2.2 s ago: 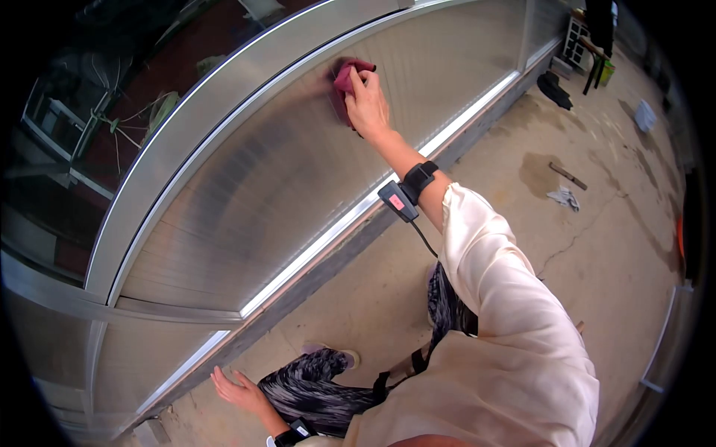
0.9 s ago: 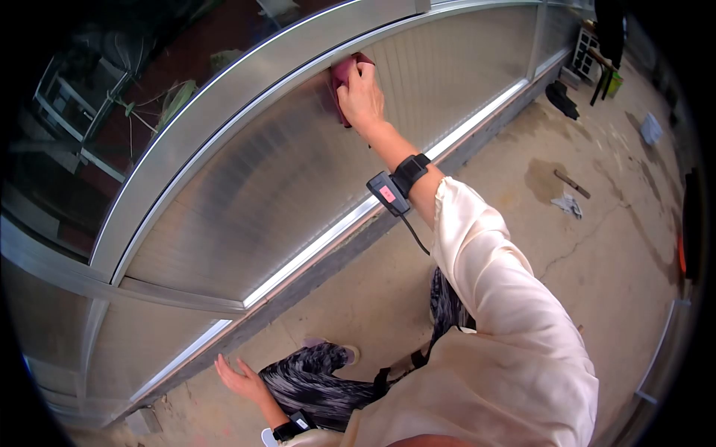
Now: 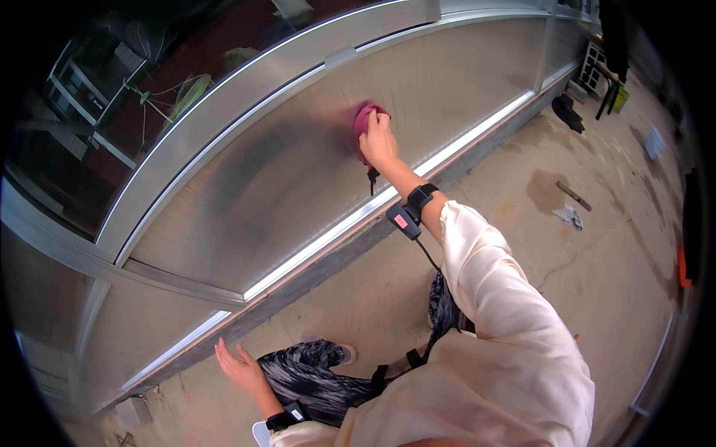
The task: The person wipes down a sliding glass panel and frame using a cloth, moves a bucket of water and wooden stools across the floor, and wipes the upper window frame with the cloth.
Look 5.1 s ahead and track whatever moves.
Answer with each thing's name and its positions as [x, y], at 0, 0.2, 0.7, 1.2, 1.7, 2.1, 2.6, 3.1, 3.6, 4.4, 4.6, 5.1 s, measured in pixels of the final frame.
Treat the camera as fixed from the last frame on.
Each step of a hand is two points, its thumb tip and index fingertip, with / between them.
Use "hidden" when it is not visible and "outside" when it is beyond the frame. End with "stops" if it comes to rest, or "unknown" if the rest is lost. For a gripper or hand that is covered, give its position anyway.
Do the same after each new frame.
maroon cloth with black trim: [367, 127] [338, 92] [332, 98] [332, 120] [338, 136] [342, 157] [332, 149] [324, 145] [308, 140] [312, 135] [315, 133] [281, 138]
right hand: [363, 133]/[372, 108] [338, 111]/[344, 81] [334, 115]/[337, 87] [340, 134]/[334, 105] [342, 146]/[333, 116] [350, 170]/[337, 144] [338, 166]/[329, 138] [333, 164]/[320, 136] [315, 154]/[305, 123] [313, 144]/[308, 108] [319, 148]/[312, 114] [288, 152]/[278, 119]

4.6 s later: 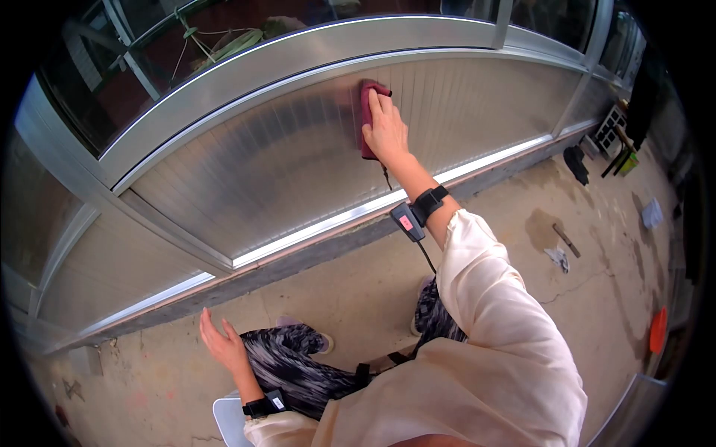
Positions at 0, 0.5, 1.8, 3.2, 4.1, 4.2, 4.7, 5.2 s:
maroon cloth with black trim: [370, 112] [338, 105] [363, 277] [360, 171] [371, 116] [363, 124] [372, 211] [381, 207]
left hand: [223, 322]/[204, 310] [221, 325]/[204, 313] [266, 304]/[249, 283] [294, 258]/[297, 249] [309, 272]/[311, 262] stops
right hand: [369, 127]/[374, 93] [340, 121]/[343, 86] [354, 258]/[348, 252] [361, 177]/[358, 164] [377, 108]/[384, 97] [372, 130]/[378, 121] [377, 205]/[380, 197] unknown

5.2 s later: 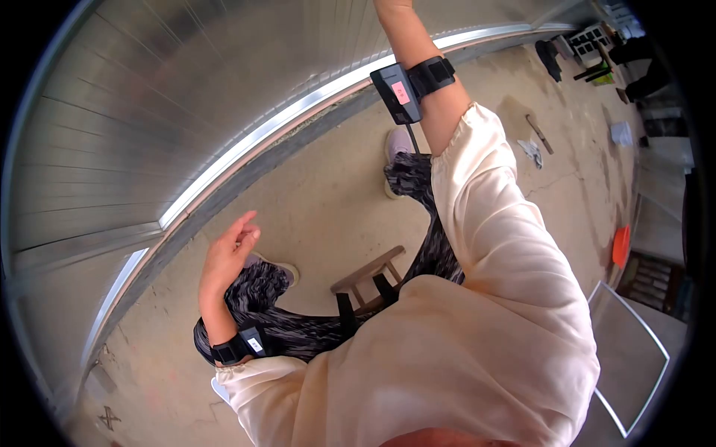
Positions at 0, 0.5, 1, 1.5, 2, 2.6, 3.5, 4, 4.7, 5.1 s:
maroon cloth with black trim: [327, 97] [337, 90] outside [354, 84] [232, 211] [212, 264] [104, 232] [164, 218] [79, 220] [181, 208]

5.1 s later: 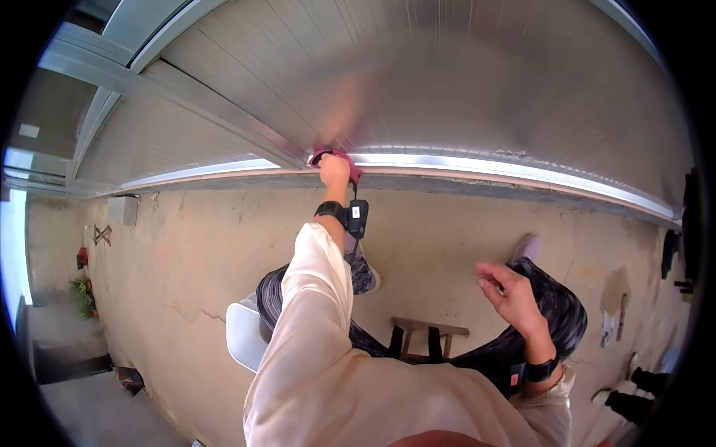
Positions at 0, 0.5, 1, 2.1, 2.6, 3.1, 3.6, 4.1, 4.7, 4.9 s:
maroon cloth with black trim: [337, 162] [240, 65] [316, 127] [280, 29] [361, 142] [424, 189] [443, 262] [506, 183] [336, 187] [359, 202]
left hand: [339, 155]/[329, 158] [256, 61]/[230, 57] [335, 131]/[320, 129] [312, 57]/[289, 36] [370, 165]/[360, 149] [428, 190]/[422, 161] [439, 287]/[440, 228] [326, 202]/[325, 170] [259, 180]/[256, 160] [255, 180]/[250, 161]
right hand: [485, 284]/[483, 267] [484, 291]/[482, 275] [481, 292]/[478, 275] [487, 298]/[483, 280] [485, 295]/[482, 278] [486, 284]/[484, 267] [447, 274]/[458, 233] [505, 172]/[514, 170] [336, 177]/[346, 164] [364, 193]/[351, 184]

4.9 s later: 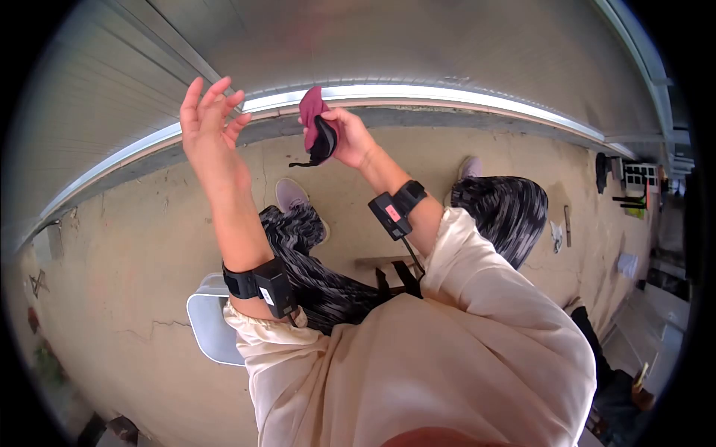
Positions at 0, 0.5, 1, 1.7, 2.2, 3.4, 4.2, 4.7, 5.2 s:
maroon cloth with black trim: [317, 126] [387, 103] [427, 120] [385, 144] [445, 141] outside outside outside outside
left hand: [215, 95]/[202, 81] [376, 99]/[376, 95] [369, 94]/[358, 81] [378, 140]/[370, 108] outside [421, 432]/[464, 412] [433, 201]/[451, 180] [429, 205]/[443, 176] [423, 203]/[435, 175]
right hand: [324, 114]/[304, 111] [399, 140]/[409, 88] [457, 84]/[435, 77] [401, 128]/[375, 116] [460, 121]/[438, 112] outside outside outside [350, 8]/outside

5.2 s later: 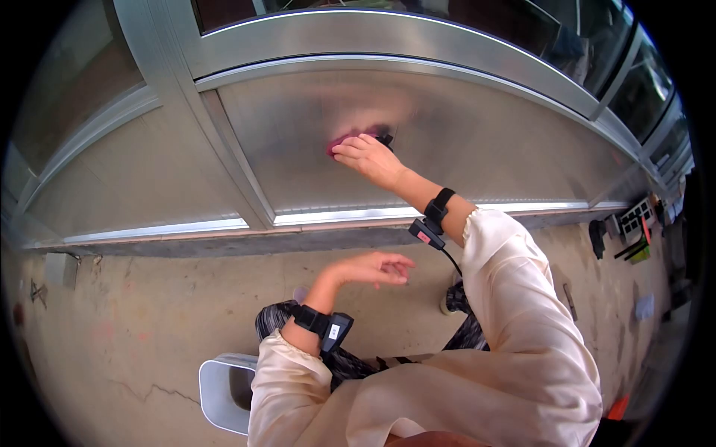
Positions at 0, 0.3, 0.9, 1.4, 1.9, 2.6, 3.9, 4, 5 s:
maroon cloth with black trim: [358, 141] [336, 88] [420, 88] [452, 98] [466, 136] [500, 105] [489, 129] [493, 120] [522, 133]
left hand: [404, 280]/[414, 265] [405, 284]/[414, 267] [405, 280]/[410, 266] [395, 284]/[399, 271] [395, 287]/[398, 274] [397, 284]/[399, 269] [395, 283]/[395, 269] [394, 284]/[395, 269] [390, 286]/[389, 271]
right hand: [356, 157]/[333, 148] [335, 117]/[313, 101] [417, 115]/[399, 97] [447, 125]/[432, 106] [463, 156]/[452, 139] [495, 124]/[491, 101] [486, 146]/[495, 119] [488, 140]/[499, 113] [530, 137]/[538, 115]

